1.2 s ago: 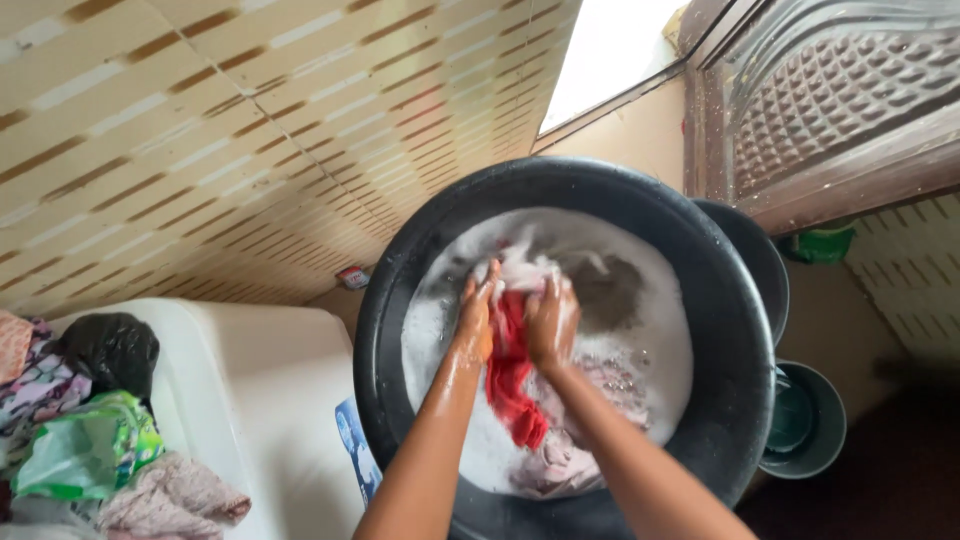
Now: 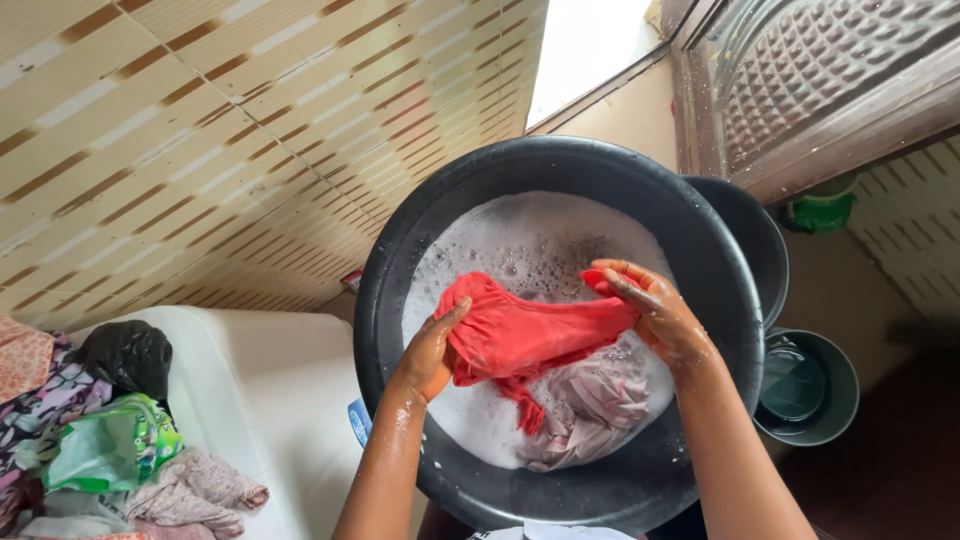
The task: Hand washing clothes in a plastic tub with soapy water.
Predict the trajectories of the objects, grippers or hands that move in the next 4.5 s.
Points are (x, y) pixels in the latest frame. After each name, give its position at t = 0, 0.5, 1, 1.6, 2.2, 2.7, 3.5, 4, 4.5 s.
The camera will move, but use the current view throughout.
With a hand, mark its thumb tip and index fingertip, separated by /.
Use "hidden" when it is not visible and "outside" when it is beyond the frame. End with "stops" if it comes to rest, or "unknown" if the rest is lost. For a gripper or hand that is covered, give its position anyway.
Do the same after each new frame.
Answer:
red garment: (525, 336) (515, 334) (534, 386) (531, 310) (566, 314) (564, 368) (597, 363) (539, 329) (597, 357)
left hand: (459, 303)/(479, 294) (499, 273)/(473, 247) (528, 273)/(517, 254) (530, 309)/(534, 295) (549, 326)/(535, 326) (503, 332)/(546, 330) (604, 367)/(622, 335) (598, 348)/(596, 341) (611, 370)/(632, 369)
right hand: (610, 271)/(593, 269) (538, 272)/(575, 249) (535, 289)/(537, 275) (547, 289)/(532, 282) (558, 312)/(559, 287) (583, 360)/(568, 365) (617, 318)/(538, 320) (535, 347)/(506, 330) (629, 359)/(539, 285)

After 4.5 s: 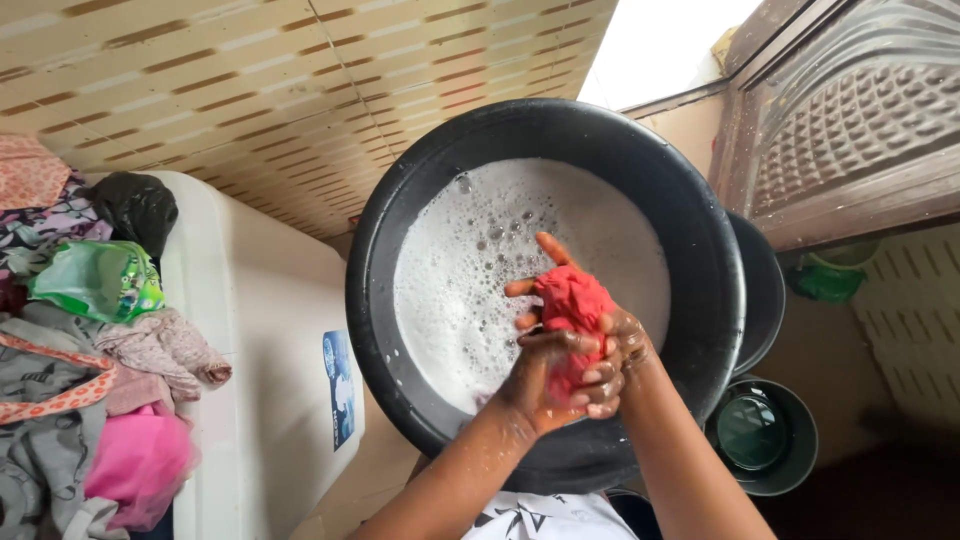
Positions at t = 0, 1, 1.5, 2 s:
red garment: (574, 324) hidden hidden (552, 304)
left hand: (584, 342)/(604, 348) (582, 293)/(574, 281) (559, 276)/(562, 269) (532, 298)/(541, 298)
right hand: (604, 324)/(539, 245) (498, 252)/(517, 268) (545, 201)/(548, 236) (560, 301)/(558, 277)

